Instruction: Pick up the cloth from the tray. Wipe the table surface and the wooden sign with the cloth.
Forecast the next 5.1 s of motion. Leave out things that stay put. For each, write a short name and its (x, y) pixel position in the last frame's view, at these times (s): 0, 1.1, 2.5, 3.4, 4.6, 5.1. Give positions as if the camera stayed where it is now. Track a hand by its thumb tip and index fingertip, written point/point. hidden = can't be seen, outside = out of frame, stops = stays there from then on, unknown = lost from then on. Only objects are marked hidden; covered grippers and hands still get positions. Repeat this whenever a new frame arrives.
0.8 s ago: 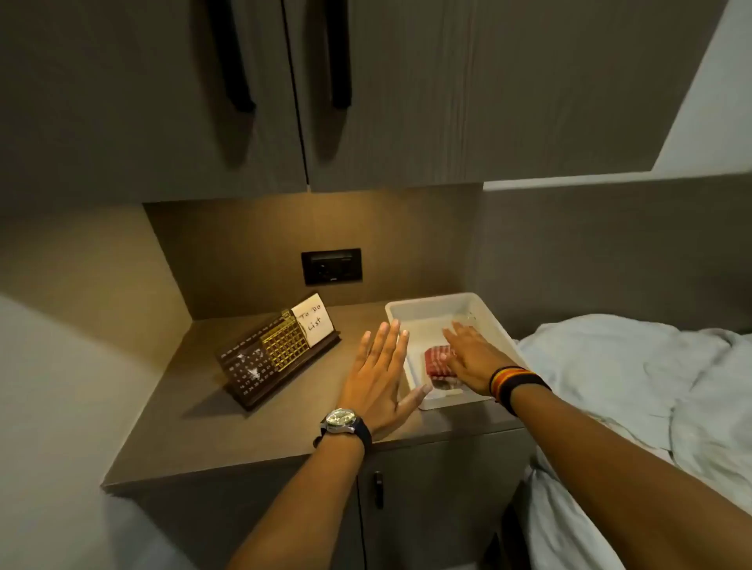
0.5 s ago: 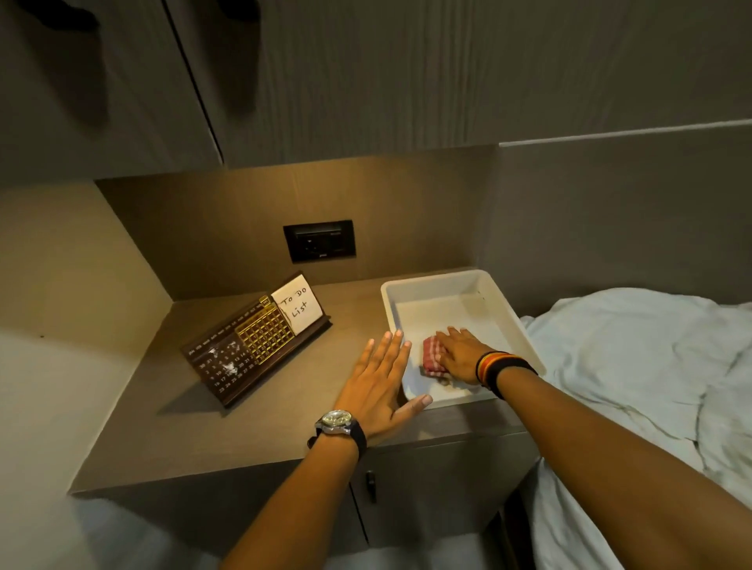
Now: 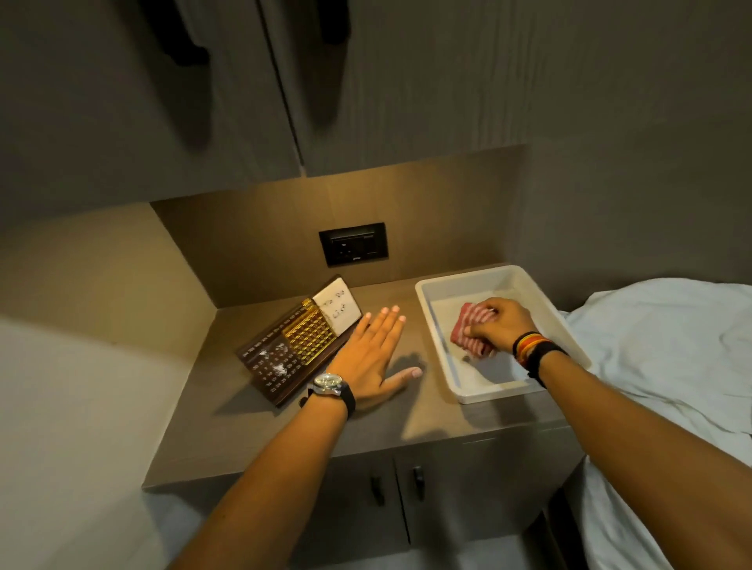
red and white striped cloth: (472, 329) (291, 347) (300, 395) (333, 392) (346, 366) (337, 392)
wooden calendar sign with to-do note: (301, 338) (314, 336) (335, 342) (340, 340) stops
left hand: (419, 365)/(402, 315) (285, 402)/(286, 310) (322, 406)/(309, 321) (339, 405)/(316, 317) stops
right hand: (466, 332)/(474, 317) (311, 357)/(314, 331) (311, 404)/(308, 375) (341, 395)/(331, 372) (352, 375)/(346, 348) (341, 392)/(334, 369)

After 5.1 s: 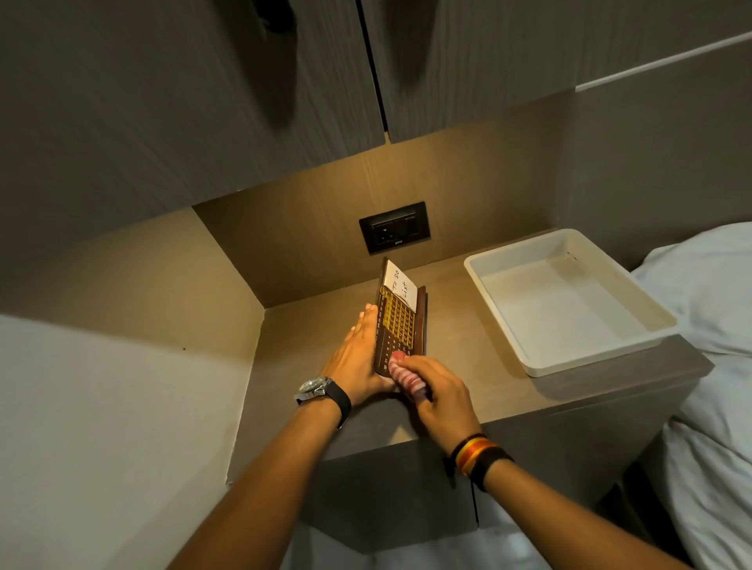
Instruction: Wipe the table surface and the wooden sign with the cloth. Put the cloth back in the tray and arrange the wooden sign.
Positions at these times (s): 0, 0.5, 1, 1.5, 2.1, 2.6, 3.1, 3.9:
red and white striped cloth: (405, 375) (394, 355) (393, 338) (397, 382) (548, 265) (545, 307) (548, 309) (553, 312)
left hand: (407, 384)/(373, 302) (404, 381)/(374, 301) (404, 378)/(374, 301) (402, 370)/(375, 299) (518, 333)/(476, 274) (552, 335)/(499, 300) (471, 354)/(407, 354) (338, 330)/(339, 329)
right hand: (407, 376)/(397, 353) (410, 376)/(400, 331) (404, 365)/(391, 322) (405, 398)/(387, 362) (570, 282)/(550, 277) (535, 321)/(525, 298) (431, 266)/(427, 259) (453, 307)/(445, 301)

